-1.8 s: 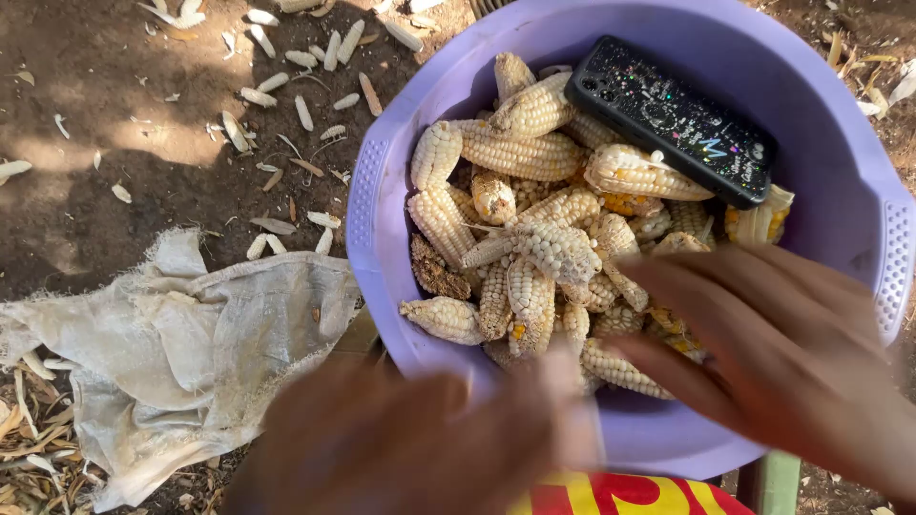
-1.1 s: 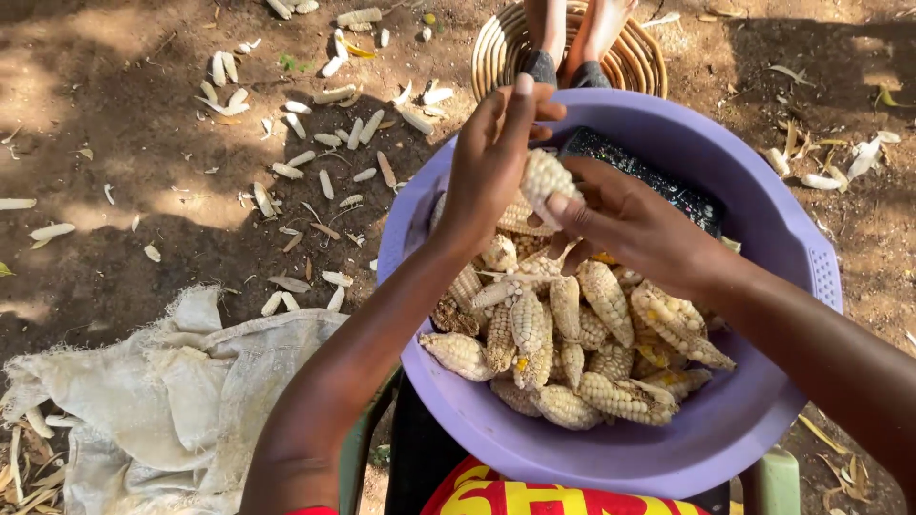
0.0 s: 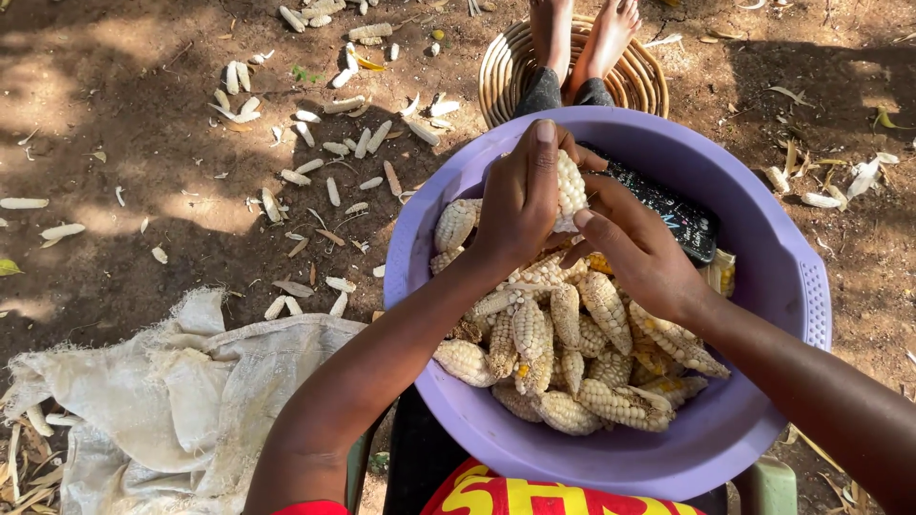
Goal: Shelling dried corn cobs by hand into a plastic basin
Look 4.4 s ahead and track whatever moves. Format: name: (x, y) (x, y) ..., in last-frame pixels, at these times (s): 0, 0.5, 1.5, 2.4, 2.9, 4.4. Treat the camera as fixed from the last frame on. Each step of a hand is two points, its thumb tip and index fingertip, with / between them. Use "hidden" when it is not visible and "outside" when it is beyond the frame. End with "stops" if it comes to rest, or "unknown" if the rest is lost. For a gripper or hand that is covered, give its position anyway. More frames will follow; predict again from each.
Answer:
left hand: (542, 136)/(573, 164) (570, 148)/(582, 176) (555, 137)/(572, 180) (559, 139)/(574, 181) (551, 137)/(569, 179) (546, 133)/(565, 167)
right hand: (589, 218)/(562, 181) (592, 227)/(556, 215) (590, 237)/(573, 196) (562, 226)/(555, 198) (576, 223)/(555, 194) (585, 222)/(566, 199)

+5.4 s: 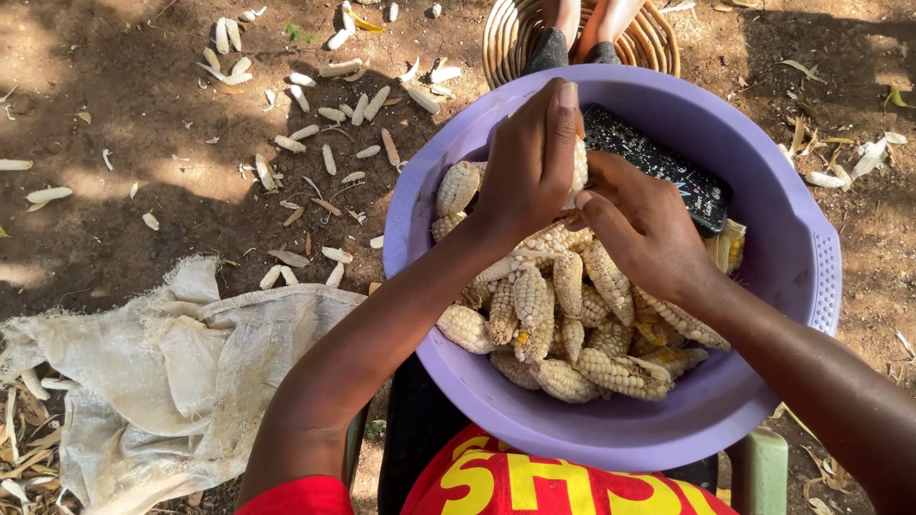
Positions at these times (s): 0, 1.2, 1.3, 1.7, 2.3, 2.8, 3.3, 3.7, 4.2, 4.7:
left hand: (567, 100)/(577, 135) (580, 113)/(588, 142) (587, 118)/(592, 141) (559, 99)/(584, 129) (567, 104)/(588, 133) (565, 106)/(583, 139) (565, 108)/(585, 140) (572, 111)/(588, 142) (569, 110)/(588, 144) (577, 117)/(589, 145)
right hand: (591, 204)/(572, 173) (598, 194)/(578, 179) (603, 202)/(580, 186) (617, 174)/(586, 159) (607, 194)/(584, 171) (600, 187)/(582, 167) (592, 203)/(581, 172) (607, 199)/(582, 173) (606, 200)/(577, 171) (605, 193)/(573, 168)

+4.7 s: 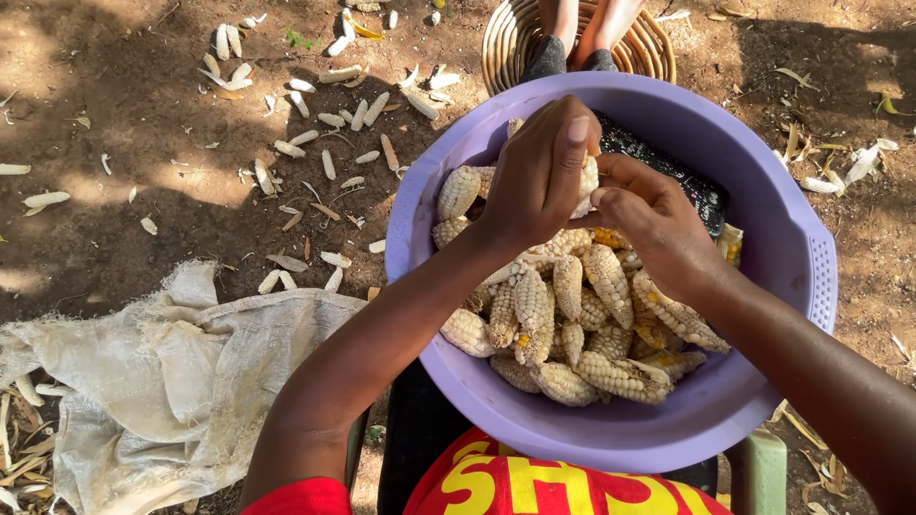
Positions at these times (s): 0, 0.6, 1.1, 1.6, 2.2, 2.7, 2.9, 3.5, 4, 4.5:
left hand: (577, 125)/(588, 152) (571, 110)/(585, 139) (552, 101)/(574, 130) (585, 138)/(590, 151) (581, 131)/(589, 149) (556, 107)/(578, 136) (576, 120)/(585, 144) (595, 139)/(593, 153) (576, 125)/(582, 156) (561, 119)/(578, 152)
right hand: (604, 200)/(573, 175) (606, 186)/(580, 165) (608, 200)/(575, 173) (610, 185)/(584, 156) (610, 188)/(582, 166) (605, 210)/(575, 169) (596, 199)/(568, 174) (604, 207)/(569, 197) (592, 199)/(566, 178) (596, 215)/(564, 179)

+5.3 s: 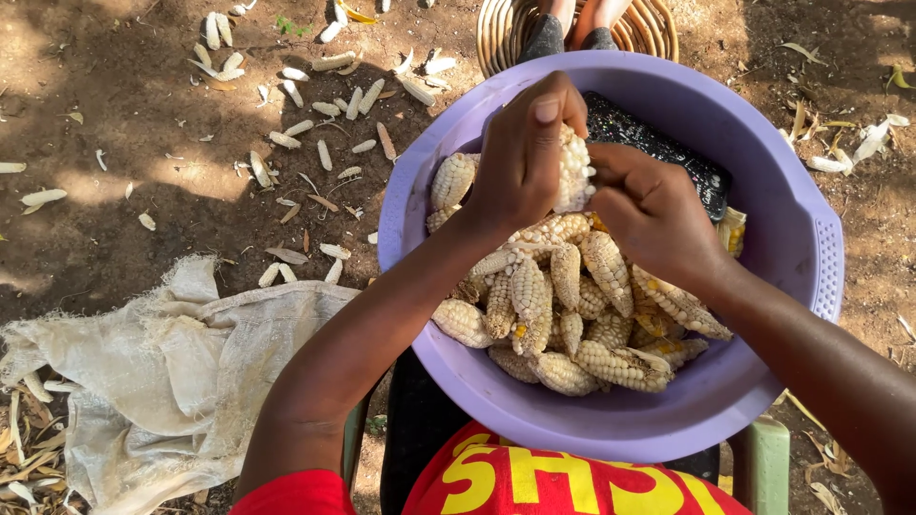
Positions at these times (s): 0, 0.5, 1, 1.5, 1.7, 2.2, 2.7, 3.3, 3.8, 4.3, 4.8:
small white dried corn cob: (572, 170) (579, 177) (583, 177) (581, 176) (582, 177) (592, 176) (593, 178) (595, 168) (594, 166) (588, 173) (590, 160)
left hand: (550, 102)/(573, 136) (557, 116)/(576, 147) (574, 127)/(574, 150) (568, 121)/(574, 150) (573, 125)/(576, 149) (584, 144)/(592, 147) (589, 140)/(590, 150) (593, 147)/(593, 152) (598, 154)/(591, 154) (578, 129)/(581, 149) (581, 128)/(583, 151)
right hand: (600, 202)/(567, 163) (604, 198)/(577, 193) (608, 196)/(574, 191) (614, 192)/(573, 172) (597, 197)/(572, 172) (605, 203)/(594, 207) (606, 189)/(576, 171) (608, 201)/(578, 191) (608, 188)/(576, 181) (605, 195)/(570, 172) (588, 184)/(578, 199)

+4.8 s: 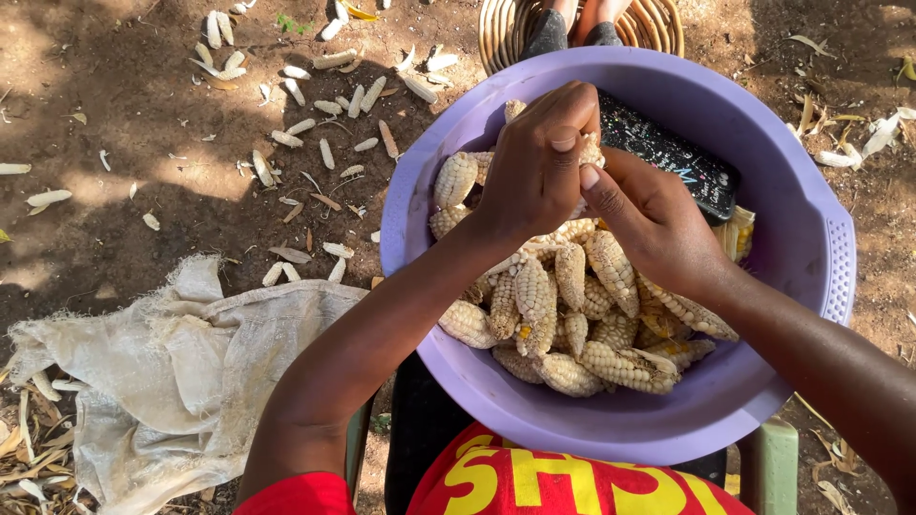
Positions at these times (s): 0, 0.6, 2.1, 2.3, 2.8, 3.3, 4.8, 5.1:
small white dried corn cob: (588, 157) (566, 162) (638, 136) (618, 145) (601, 149) (611, 142) (611, 162) (605, 161)
left hand: (576, 126)/(581, 149) (498, 114)/(569, 136) (645, 87)/(684, 116) (561, 58)/(664, 87) (545, 90)/(652, 120) (574, 132)/(661, 106) (573, 148)/(666, 135) (560, 134)/(663, 138)
right hand: (587, 182)/(578, 197) (626, 147)/(572, 146) (654, 135)/(623, 129) (635, 147)/(614, 129) (644, 150)/(607, 166) (622, 164)/(607, 182) (611, 199)/(606, 198) (610, 192)/(610, 194)

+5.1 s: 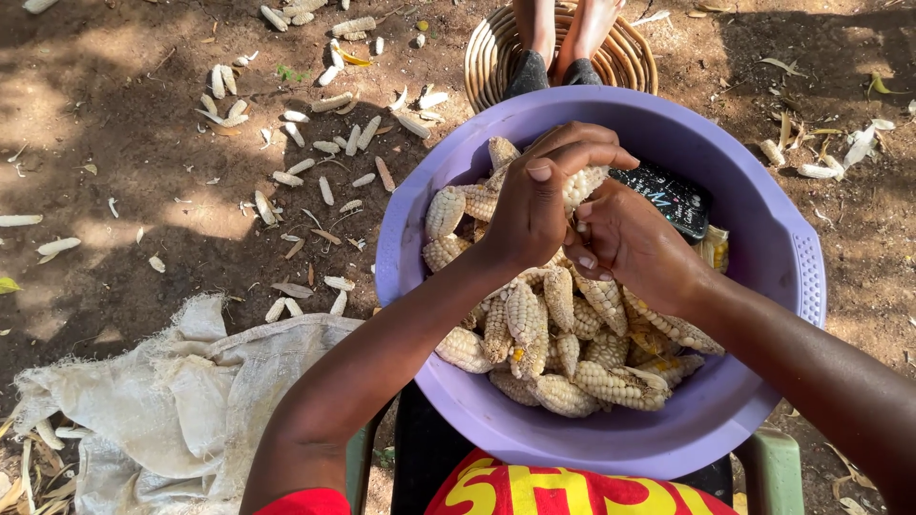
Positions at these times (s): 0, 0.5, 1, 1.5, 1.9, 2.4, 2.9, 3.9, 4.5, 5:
left hand: (533, 163)/(633, 162) (551, 165)/(639, 166) (548, 166)/(636, 161) (522, 141)/(620, 159) (514, 137)/(599, 169) (518, 134)/(593, 169) (516, 159)/(603, 154) (558, 209)/(630, 165) (554, 210)/(627, 148) (542, 217)/(622, 141)

